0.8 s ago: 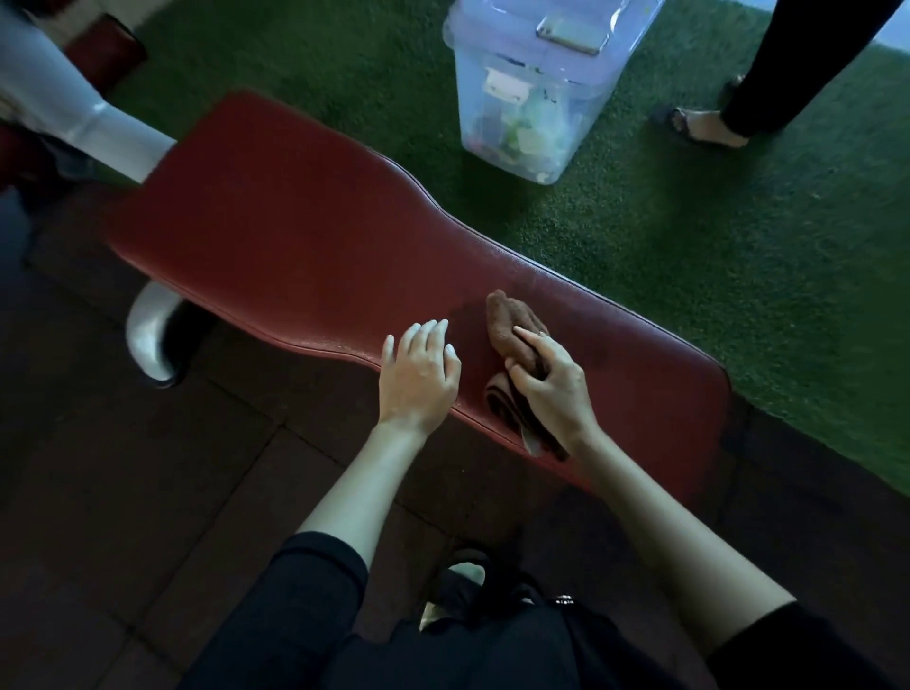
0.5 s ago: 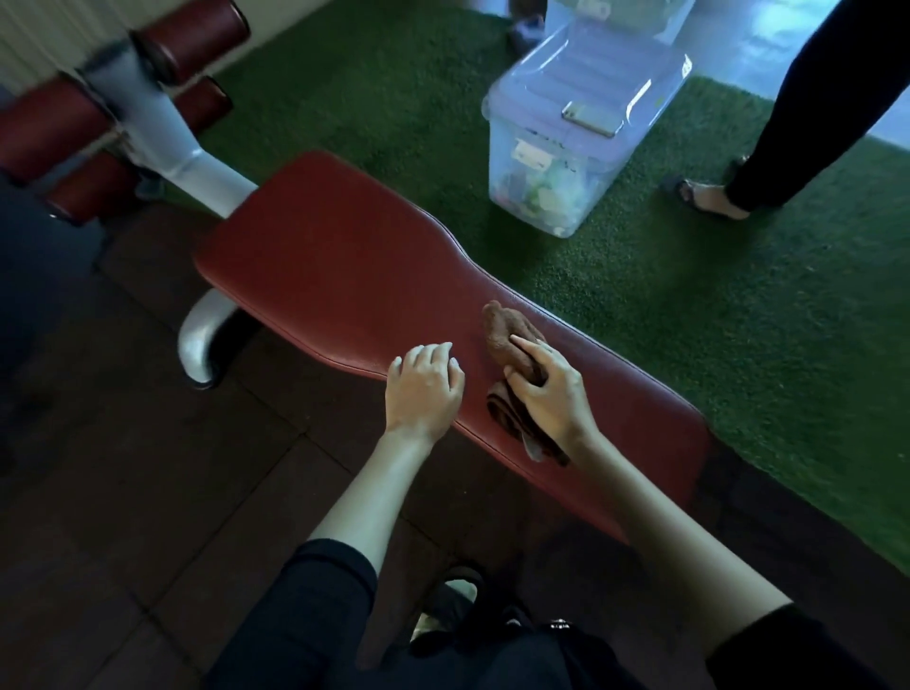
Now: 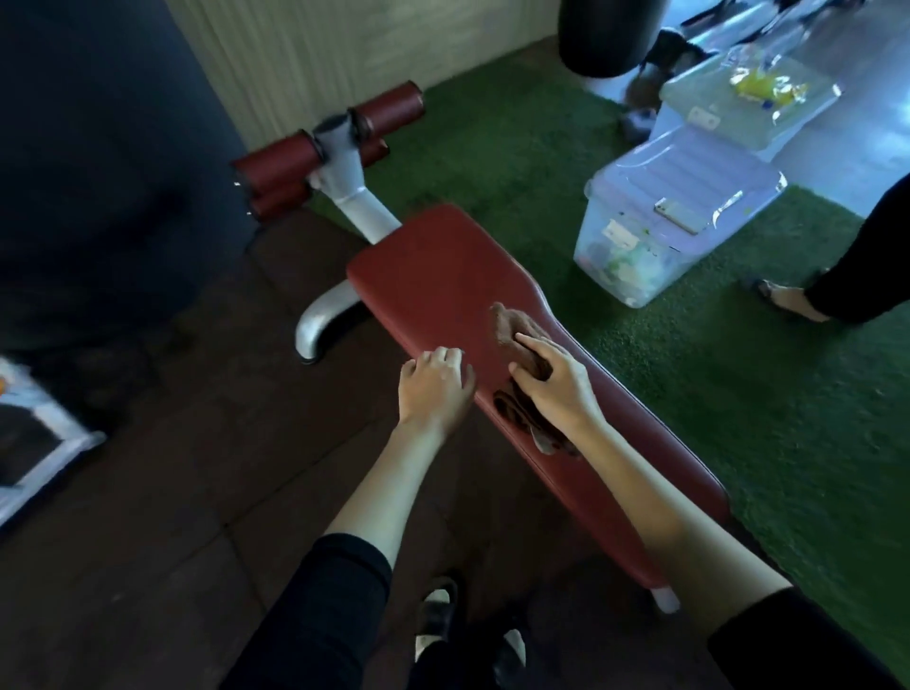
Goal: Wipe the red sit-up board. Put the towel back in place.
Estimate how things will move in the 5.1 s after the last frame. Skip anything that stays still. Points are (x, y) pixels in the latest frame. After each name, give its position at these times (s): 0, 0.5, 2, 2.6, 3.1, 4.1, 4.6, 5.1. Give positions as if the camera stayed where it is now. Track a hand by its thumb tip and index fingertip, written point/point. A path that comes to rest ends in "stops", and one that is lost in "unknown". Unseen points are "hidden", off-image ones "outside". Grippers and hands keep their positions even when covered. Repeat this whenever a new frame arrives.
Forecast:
brown towel: (523, 376) (327, 373) hidden hidden hidden hidden hidden hidden
left hand: (467, 364)/(459, 358) (241, 372)/(242, 379) unknown
right hand: (512, 368)/(516, 335) (306, 365)/(306, 324) unknown

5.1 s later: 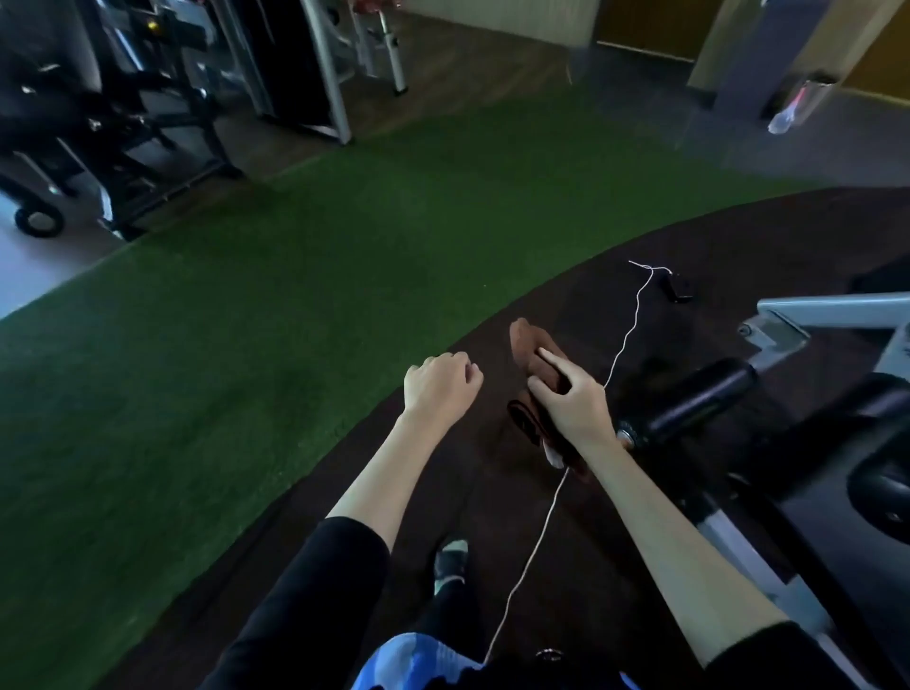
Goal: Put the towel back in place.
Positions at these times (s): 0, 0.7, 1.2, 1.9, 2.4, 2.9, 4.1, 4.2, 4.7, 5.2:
brown towel: (539, 387) (589, 185) (624, 109) (667, 33) outside outside outside outside outside outside
left hand: (468, 361)/(462, 374) (548, 172)/(540, 185) (592, 96)/(582, 105) (645, 27)/(637, 36) outside/(671, 4) outside outside outside outside outside
right hand: (530, 379)/(538, 350) (586, 174)/(595, 160) (620, 101)/(629, 93) (664, 28)/(675, 22) outside outside outside outside outside outside

